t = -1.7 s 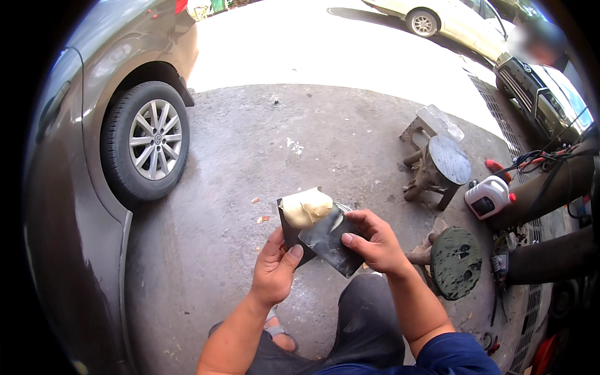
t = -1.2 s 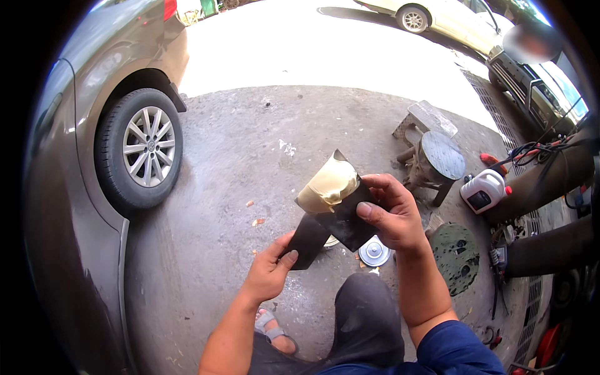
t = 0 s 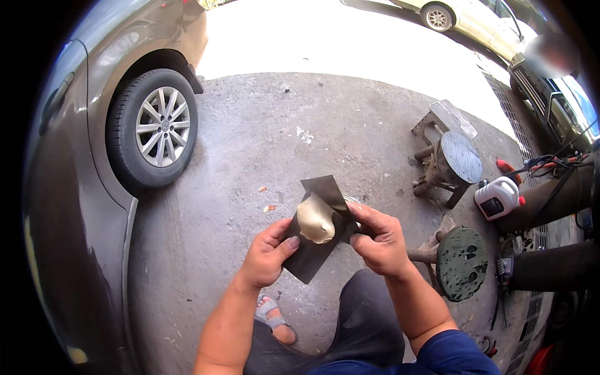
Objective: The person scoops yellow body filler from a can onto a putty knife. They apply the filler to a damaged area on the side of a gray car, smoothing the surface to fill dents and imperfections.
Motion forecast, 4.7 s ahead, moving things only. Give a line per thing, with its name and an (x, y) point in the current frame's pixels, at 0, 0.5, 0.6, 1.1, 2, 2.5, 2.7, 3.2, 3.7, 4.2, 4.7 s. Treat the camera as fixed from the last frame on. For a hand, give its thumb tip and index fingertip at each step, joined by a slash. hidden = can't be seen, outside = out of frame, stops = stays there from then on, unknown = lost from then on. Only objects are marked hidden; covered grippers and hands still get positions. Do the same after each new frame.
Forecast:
dark metal putty scraper: (309, 248) (294, 225) (285, 219) (284, 220) (293, 223) (305, 239) (304, 247) (310, 247) (296, 222) (264, 202) (252, 208)
worn gray metal putty scraper: (332, 204) (340, 217) (353, 206) (334, 230) (330, 235) (321, 215) (318, 215) (342, 217) (336, 211) (363, 206) (369, 206)
left hand: (296, 240)/(302, 218) (280, 227)/(285, 206) (279, 226)/(278, 207) (275, 228)/(272, 214) (293, 243)/(293, 213) (288, 240)/(296, 219) (286, 247)/(294, 223) (296, 244)/(306, 225) (286, 230)/(290, 209) (258, 215)/(259, 194) (246, 218)/(246, 196)
right hand: (355, 240)/(339, 206) (358, 240)/(345, 210) (363, 233)/(359, 196) (355, 247)/(345, 217) (336, 234)/(339, 210) (355, 229)/(344, 218) (352, 232)/(331, 228) (360, 248)/(341, 215) (343, 242)/(337, 219) (364, 215)/(357, 199) (370, 211)/(366, 202)

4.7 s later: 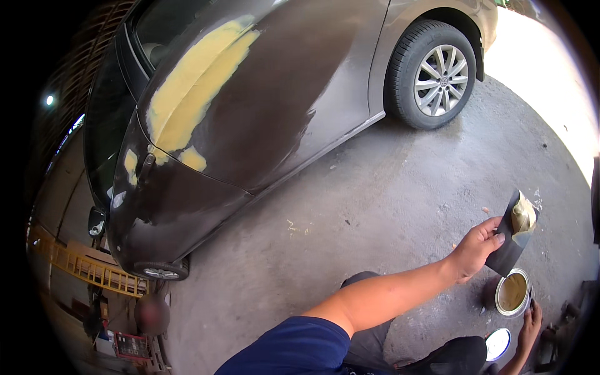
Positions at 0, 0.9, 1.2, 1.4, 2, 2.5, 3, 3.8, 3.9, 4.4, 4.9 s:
dark metal putty scraper: (512, 234) (501, 240) (505, 293) (505, 297) (531, 270) (520, 288) (513, 301) (510, 305) (512, 300) (514, 301) (518, 280)
worn gray metal putty scraper: (532, 306) (522, 314) (544, 306) (533, 299) (518, 315) (562, 299) (544, 291) (556, 300) (545, 294) (543, 293) (533, 305)
left hand: (503, 237)/(514, 220) (491, 239)/(500, 225) (502, 281)/(513, 273) (503, 285)/(516, 278) (513, 286)/(531, 259) (507, 284)/(522, 275) (505, 289)/(524, 274) (508, 292)/(520, 283) (508, 289)/(521, 280) (510, 293)/(521, 282) (512, 278)/(519, 261)
right hand: (529, 311)/(532, 301) (513, 326)/(519, 315) (541, 327)/(546, 301) (525, 324)/(532, 301) (521, 322)/(529, 309) (560, 316)/(574, 293) (539, 320)/(549, 298) (532, 334)/(560, 303) (527, 331)/(551, 302) (548, 300)/(554, 281) (518, 324)/(539, 311)

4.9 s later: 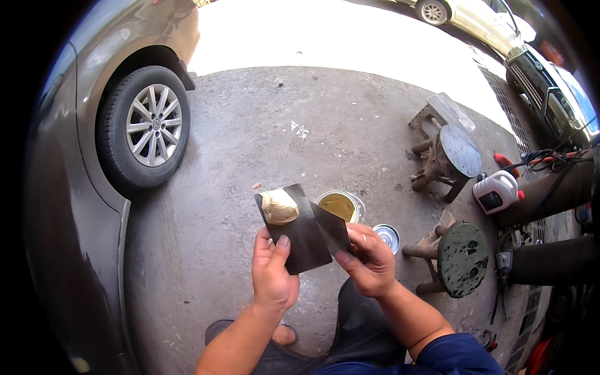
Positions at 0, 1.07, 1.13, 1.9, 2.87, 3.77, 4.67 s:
dark metal putty scraper: (294, 231) (283, 254) (280, 254) (263, 249) hidden (265, 243) (291, 236)
worn gray metal putty scraper: (331, 232) (286, 215) (282, 215) (258, 210) hidden (262, 204) (282, 196)
round metal can lid: (385, 239) (385, 239) (385, 239) (378, 195) (336, 209) stops
small white hardener tube: (381, 268) (381, 268) (381, 268) (381, 268) (371, 278) (384, 258) (326, 245)
left hand: (283, 238)/(279, 217) (271, 260)/(272, 236) (266, 262)/(266, 237) (251, 256)/(249, 233) unknown
right hand: (340, 255)/(342, 230) (404, 248)/(403, 252) (398, 253)/(401, 255) (379, 218)/(377, 212) (377, 268)/(390, 270) (391, 251)/(390, 247) (329, 239)/(332, 225)

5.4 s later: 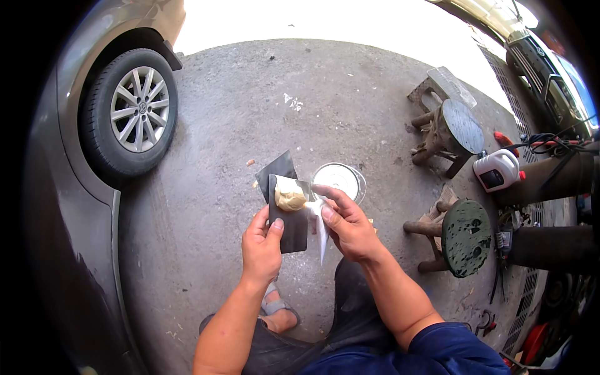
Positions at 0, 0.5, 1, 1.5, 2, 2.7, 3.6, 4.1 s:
dark metal putty scraper: (289, 216) (293, 216) (294, 216) (277, 214) (261, 214) hidden hidden hidden
worn gray metal putty scraper: (277, 172) (281, 172) (282, 172) (264, 168) (249, 166) hidden hidden hidden
small white hardener tube: (321, 228) (319, 227) (319, 228) (359, 190) (327, 191) hidden hidden hidden
left hand: (280, 220)/(280, 202) (284, 221)/(285, 202) (286, 222)/(287, 203) (267, 220)/(267, 200) (249, 223)/(250, 200) unknown
right hand: (323, 208)/(313, 193) (322, 212)/(315, 202) (323, 212)/(316, 201) (358, 178)/(362, 170) (333, 206)/(331, 201) unknown

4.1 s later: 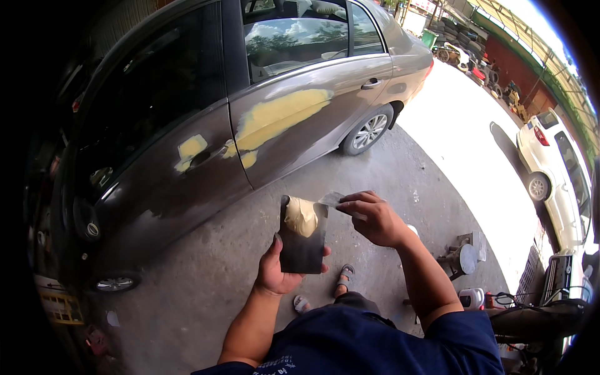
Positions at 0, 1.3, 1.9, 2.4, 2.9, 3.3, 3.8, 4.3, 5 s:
dark metal putty scraper: (303, 236) (297, 212) (297, 248) (279, 222) (297, 241) (280, 208) (289, 231) (275, 211) (292, 238)
worn gray metal putty scraper: (334, 201) (332, 241) (314, 220) (299, 197) (302, 202) (321, 241) (326, 191) (285, 200) (300, 197)
left hand: (274, 238)/(307, 223) (281, 223)/(296, 197) (265, 242)/(302, 229) (265, 228)/(278, 211) (263, 233)/(300, 216) (262, 218)/(282, 192) (268, 230)/(295, 220) (259, 216)/(278, 201) (254, 229)/(294, 210)
right hand: (357, 223)/(338, 209) (342, 240)/(336, 221) (338, 233)/(319, 224) (326, 221)/(305, 208) (340, 218)/(317, 207) (330, 237)/(323, 219) (343, 205)/(335, 183) (318, 217)/(297, 202) (336, 207)/(315, 197)

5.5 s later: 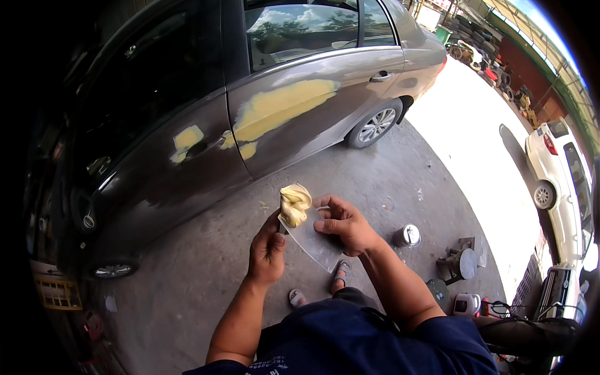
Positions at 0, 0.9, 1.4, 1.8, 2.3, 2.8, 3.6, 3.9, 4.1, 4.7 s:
dark metal putty scraper: (284, 221) (270, 222) (286, 249) (296, 253) (301, 260) (300, 250) (297, 220) (290, 251) (286, 223) (283, 234)
worn gray metal putty scraper: (315, 234) (293, 204) (292, 208) (345, 239) (333, 229) (320, 227) (344, 215) (314, 226) (328, 180) (309, 214)
left hand: (278, 235)/(282, 208) (254, 228)/(269, 208) (249, 238)/(293, 224) (261, 240)/(301, 231) (270, 243)/(308, 240) (269, 237)/(304, 231) (280, 231)/(294, 211) (255, 240)/(299, 227) (259, 225)/(292, 206) (252, 228)/(286, 210)
right hand: (318, 225)/(313, 204) (321, 233)/(299, 216) (334, 227)/(309, 215) (349, 230)/(330, 215) (341, 221)/(328, 210) (355, 237)/(335, 227) (356, 215)/(348, 184) (338, 242)/(318, 230) (342, 211)/(323, 191) (344, 236)/(316, 222)

